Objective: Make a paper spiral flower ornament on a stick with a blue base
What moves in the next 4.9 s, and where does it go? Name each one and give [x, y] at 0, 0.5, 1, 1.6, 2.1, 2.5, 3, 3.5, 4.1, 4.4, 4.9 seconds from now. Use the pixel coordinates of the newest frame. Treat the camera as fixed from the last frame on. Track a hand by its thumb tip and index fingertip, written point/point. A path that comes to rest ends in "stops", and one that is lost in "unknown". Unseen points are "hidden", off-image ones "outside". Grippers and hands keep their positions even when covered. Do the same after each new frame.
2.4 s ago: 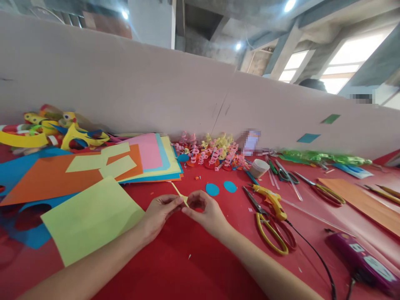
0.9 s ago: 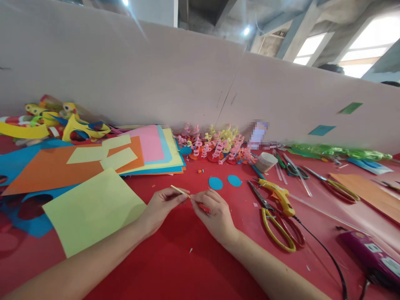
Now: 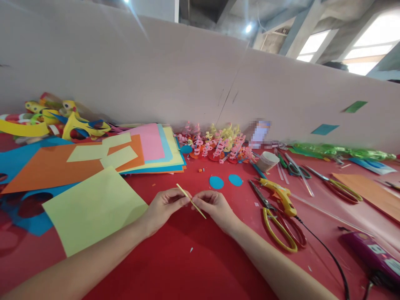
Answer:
thin yellow rolled paper stick: [191, 201] [192, 202] [191, 201] [191, 202] [186, 193] stops
yellow hot glue gun: [280, 195] [280, 195] [280, 195] [280, 195] [280, 195] [279, 193] [267, 164] [218, 185] [216, 195] stops
left hand: [190, 199]/[192, 202] [191, 200]/[192, 205] [191, 199]/[192, 205] [189, 195]/[190, 199] [187, 193]/[186, 191] [187, 191]/[188, 188] stops
right hand: [192, 198]/[191, 206] [192, 202]/[192, 208] [191, 202]/[192, 207] [193, 199]/[190, 207] [206, 188]/[207, 195] [275, 197]/[289, 205] [256, 180]/[259, 180] [218, 197]/[218, 194] [217, 205]/[218, 209] [216, 205]/[214, 204] [216, 205]/[213, 202]

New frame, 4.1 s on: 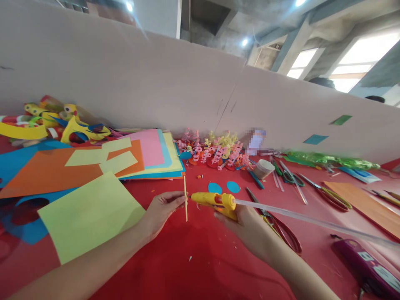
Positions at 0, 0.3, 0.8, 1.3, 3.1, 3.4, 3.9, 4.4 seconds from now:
yellow hot glue gun: [217, 203] [216, 202] [216, 201] [216, 201] [279, 197] stops
right hand: [217, 212]/[217, 216] [216, 213]/[214, 211] [216, 212]/[212, 209] [217, 212]/[215, 213] [278, 194]/[292, 204] [246, 186]/[250, 189] [188, 202]/[188, 199] [191, 202]/[190, 200]

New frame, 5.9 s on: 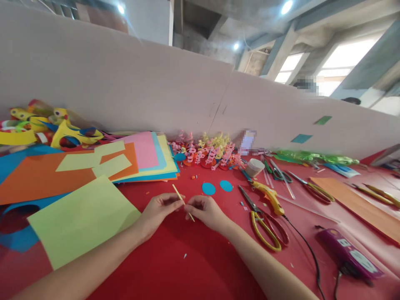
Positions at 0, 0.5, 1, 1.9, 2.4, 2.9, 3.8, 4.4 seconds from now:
thin yellow rolled paper stick: [184, 203] [178, 196] [172, 183] [165, 176] [166, 180] [188, 176] [216, 175] [202, 187]
scissors with one yellow and one red handle: [262, 218] [258, 218] [239, 213] [188, 201] [197, 206] [256, 201] [252, 206] [252, 206]
blue paper disc: [209, 188] [209, 188] [209, 188] [209, 188] [209, 188] [209, 188] [209, 188] [197, 200]
left hand: [183, 202]/[183, 200] [178, 196]/[178, 193] [171, 184]/[168, 182] [163, 179]/[161, 176] [167, 183]/[166, 180] [193, 178]/[194, 176] [210, 178]/[212, 174] [190, 209]/[197, 188]
right hand: [182, 206]/[185, 215] [256, 212]/[264, 219] unknown

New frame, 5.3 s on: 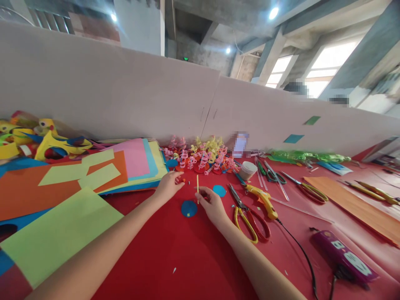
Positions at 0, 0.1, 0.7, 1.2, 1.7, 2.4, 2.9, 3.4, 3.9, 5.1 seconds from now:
thin yellow rolled paper stick: [198, 189] [195, 190] [192, 197] [192, 195] [193, 203] [195, 206] [193, 206] stops
yellow hot glue gun: [262, 199] [262, 199] [262, 199] [262, 199] [262, 199] [256, 185] [222, 191] [218, 199] stops
small orange paper flower piece: [183, 180] [184, 179] [183, 188] [183, 189] [190, 197] stops
left hand: [183, 183]/[186, 175] [187, 182]/[189, 179] [181, 190]/[183, 185] [182, 190]/[183, 185] [189, 196]/[192, 192] [192, 200]/[197, 198] stops
right hand: [196, 194]/[194, 191] [195, 195]/[194, 193] [192, 201]/[192, 203] [193, 200]/[190, 203] [190, 205]/[191, 208] [251, 196]/[252, 199] [217, 200]/[215, 201] [216, 206]/[225, 218] [216, 206]/[227, 219] [215, 205]/[220, 215]

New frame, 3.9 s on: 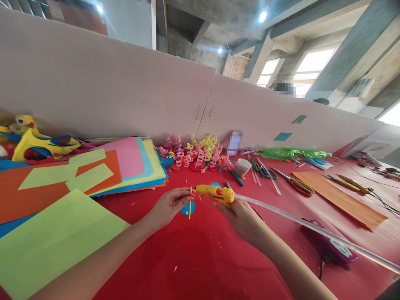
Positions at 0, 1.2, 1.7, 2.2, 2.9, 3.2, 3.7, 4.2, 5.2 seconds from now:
thin yellow rolled paper stick: [191, 203] [190, 202] [187, 198] [188, 198] [189, 200] [190, 201] [189, 198] [190, 194] [187, 196]
yellow hot glue gun: [217, 194] [217, 194] [220, 198] [218, 197] [259, 199] stops
small orange paper flower piece: [192, 195] [192, 195] [189, 192] [189, 191] [190, 192] [191, 194] [188, 189] [182, 184] [182, 184]
left hand: [191, 198]/[194, 198] [190, 198]/[195, 198] [189, 197]/[190, 192] [188, 195]/[191, 191] [189, 195]/[193, 192] [190, 197]/[194, 194] [186, 192]/[191, 189] [180, 185]/[183, 179] [180, 185]/[182, 181]
right hand: [215, 203]/[226, 214] [215, 202]/[219, 211] [218, 207]/[227, 220] [217, 206]/[226, 218] [258, 194]/[264, 206] [231, 190]/[232, 194] [190, 196]/[188, 200] [191, 196]/[192, 198] [189, 200]/[188, 203]

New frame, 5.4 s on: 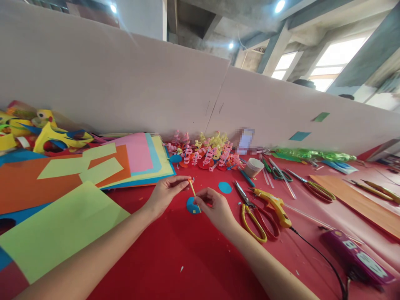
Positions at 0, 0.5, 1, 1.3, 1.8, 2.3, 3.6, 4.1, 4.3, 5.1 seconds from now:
thin yellow rolled paper stick: [194, 193] [195, 195] [194, 195] [193, 196] [193, 197] [193, 197] [192, 200] [194, 199] [194, 200] [196, 205]
small orange paper flower piece: [190, 182] [191, 182] [191, 182] [190, 183] [191, 184] [189, 182] [191, 185] [192, 184] [192, 184] [196, 189]
left hand: [189, 182]/[190, 178] [190, 184]/[190, 178] [190, 184]/[190, 179] [190, 183]/[189, 180] [188, 183]/[189, 181] [183, 177]/[189, 180] [188, 185]/[191, 182] [189, 185]/[192, 179] [190, 185]/[191, 179] [196, 191]/[197, 185]
right hand: [197, 199]/[196, 201] [196, 199]/[196, 202] [196, 200]/[197, 202] [196, 200]/[196, 203] [195, 200]/[195, 203] [195, 199]/[196, 203] [193, 201]/[194, 204] [193, 198]/[195, 202] [193, 199]/[195, 202] [201, 191]/[200, 189]

